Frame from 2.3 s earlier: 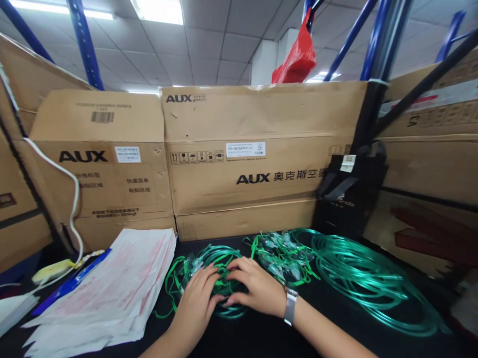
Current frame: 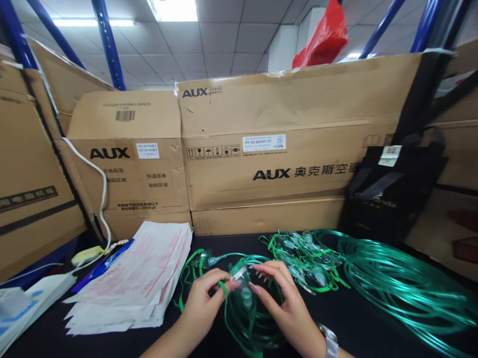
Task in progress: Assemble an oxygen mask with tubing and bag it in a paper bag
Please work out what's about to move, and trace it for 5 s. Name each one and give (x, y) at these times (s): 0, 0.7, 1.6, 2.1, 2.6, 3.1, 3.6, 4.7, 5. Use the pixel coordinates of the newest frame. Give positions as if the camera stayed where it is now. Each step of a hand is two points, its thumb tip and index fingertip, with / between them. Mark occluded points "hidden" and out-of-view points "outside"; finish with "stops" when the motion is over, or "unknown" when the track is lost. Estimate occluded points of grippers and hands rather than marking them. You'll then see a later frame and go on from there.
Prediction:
clear green oxygen mask: (240, 278) (241, 282) (247, 288) (247, 287) (248, 292) (249, 294) (248, 296) (254, 294) (253, 292)
green tubing with connector: (250, 303) (250, 299) (260, 298) stops
green elastic strap: (243, 313) (247, 309) (255, 324) (259, 318) (260, 323) (263, 334) (263, 336) (257, 328) (250, 331)
left hand: (236, 280)/(236, 290) (232, 293)/(239, 277) (244, 309)/(250, 289) (248, 316)/(254, 296) (246, 318)/(252, 297) (243, 318)/(256, 301) (243, 315)/(256, 308) (240, 307)/(254, 286) (239, 314)/(259, 296)
right hand: (256, 285)/(253, 270) (259, 297)/(247, 271) (262, 299)/(249, 274) (266, 290)/(251, 275) (258, 302)/(246, 278) (261, 303)/(247, 278) (260, 302)/(244, 284) (264, 289)/(258, 269) (261, 297)/(247, 276)

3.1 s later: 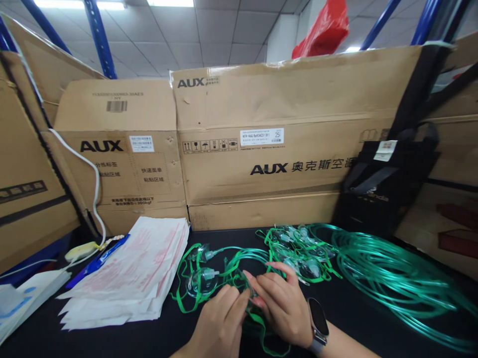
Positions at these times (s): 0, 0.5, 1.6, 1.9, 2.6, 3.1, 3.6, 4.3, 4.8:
clear green oxygen mask: (246, 285) (245, 288) (250, 286) (248, 284) (248, 288) (250, 288) (247, 288) (257, 297) (259, 313)
green elastic strap: (259, 323) (259, 325) (254, 318) (248, 320) (243, 317) (243, 317) (242, 318) (251, 328) (249, 289)
left hand: (240, 308)/(252, 292) (240, 306)/(252, 299) (237, 298)/(250, 278) (236, 305)/(256, 287) (230, 298)/(249, 281) (232, 298)/(249, 281) (234, 300)/(251, 282) (240, 317)/(260, 310) (267, 331)/(268, 325)
right hand: (258, 294)/(244, 271) (256, 293)/(242, 277) (260, 281)/(255, 262) (258, 288)/(244, 268) (254, 284)/(253, 274) (260, 280)/(254, 277) (252, 285)/(258, 292) (269, 279)/(271, 289) (261, 302)/(264, 314)

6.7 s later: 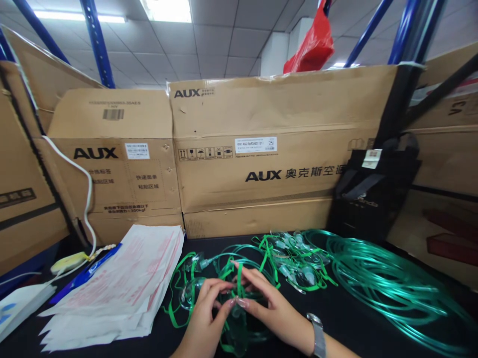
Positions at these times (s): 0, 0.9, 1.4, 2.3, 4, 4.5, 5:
clear green oxygen mask: (236, 310) (240, 322) (241, 320) (234, 300) (232, 297) (231, 301) (222, 308)
green elastic strap: (240, 283) (249, 279) (248, 278) (242, 289) (240, 286) (235, 286) hidden
left hand: (231, 299)/(236, 289) (233, 309)/(237, 303) (235, 310)/(235, 314) (237, 303)/(243, 296) (241, 304)/(238, 291) (234, 303)/(236, 294) (219, 266)/(223, 248)
right hand: (242, 303)/(236, 266) (244, 284)/(240, 258) (244, 284)/(241, 260) (243, 290)/(232, 280) unknown

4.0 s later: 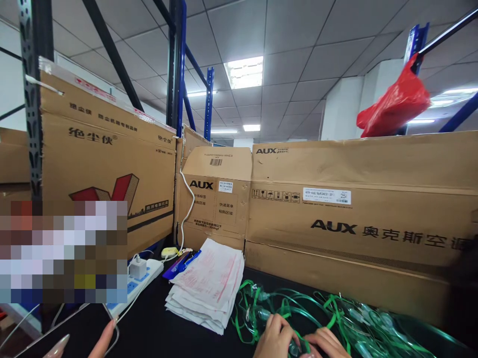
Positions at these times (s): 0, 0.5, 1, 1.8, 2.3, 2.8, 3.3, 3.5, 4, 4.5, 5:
clear green oxygen mask: (296, 346) (295, 349) (291, 345) (300, 352) (295, 346) (294, 346) (291, 346) (288, 342) (280, 332) (272, 322) (289, 319)
green elastic strap: (302, 340) (297, 338) hidden hidden (294, 334) (295, 343) (297, 352) (297, 353) (316, 343) outside outside
left hand: outside/(300, 344) (296, 356)/(299, 347) (288, 304)/(292, 288) outside/(294, 356) outside/(295, 355) (295, 354)/(294, 354) (284, 341)/(286, 342) (276, 329)/(281, 339) (268, 314)/(272, 325) (274, 301)/(273, 323) (281, 330)/(289, 315)

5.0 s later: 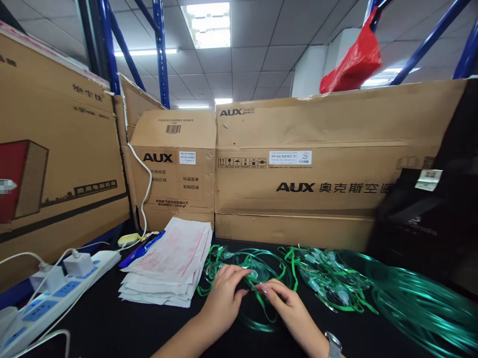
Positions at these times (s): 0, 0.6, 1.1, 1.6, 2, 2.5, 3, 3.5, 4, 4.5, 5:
clear green oxygen mask: (254, 275) (257, 278) (253, 279) (233, 256) (251, 272) (262, 288) (258, 283) (270, 278) (271, 280) (271, 276) (274, 280)
green tubing with connector: (261, 290) (261, 290) (261, 290) (261, 290) (261, 290) (261, 290) (256, 298) (262, 302) (259, 299) (263, 302) (270, 302)
green elastic strap: (265, 306) (258, 289) (255, 290) (256, 271) (254, 295) (264, 307) (264, 306) (268, 310) stops
left hand: (247, 286)/(254, 272) (251, 285)/(257, 287) (251, 281)/(250, 284) (229, 254)/(229, 253) (246, 276)/(246, 271) (256, 299)/(260, 292) (257, 293)/(260, 299) (261, 289)/(263, 300) (264, 287)/(264, 310) (261, 287)/(258, 294) (264, 286)/(260, 301)
right hand: (261, 286)/(255, 294) (262, 290)/(261, 312) (263, 299)/(261, 324) (266, 292)/(266, 314) (271, 281)/(266, 265) (268, 283)/(269, 261) (268, 285)/(266, 289) (280, 266)/(279, 276) (278, 264)/(274, 269) (278, 261)/(276, 271) (278, 262)/(276, 274)

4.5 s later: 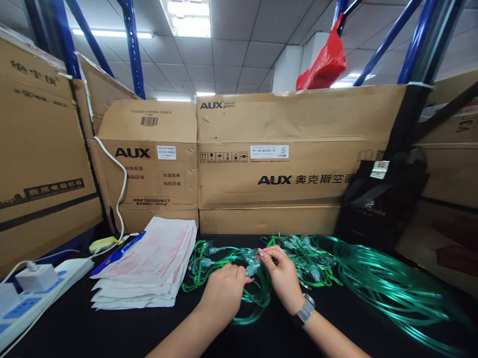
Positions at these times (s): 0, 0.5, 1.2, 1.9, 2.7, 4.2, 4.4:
clear green oxygen mask: (254, 264) (256, 267) (309, 231) (293, 240) stops
green tubing with connector: (243, 287) (247, 286) (246, 280) (236, 280) (227, 255) (239, 245) (234, 224)
left hand: (245, 276)/(242, 282) (247, 274)/(244, 288) (249, 298)/(252, 290) (240, 322)/(230, 312) (197, 238)/(196, 243) (206, 182)/(206, 196) (189, 146)/(196, 165)
right hand: (260, 249)/(258, 259) (259, 249)/(258, 261) (310, 228)/(306, 231) (270, 262)/(260, 260) (269, 258)/(265, 240) (269, 278)/(253, 276) (270, 277)/(253, 272)

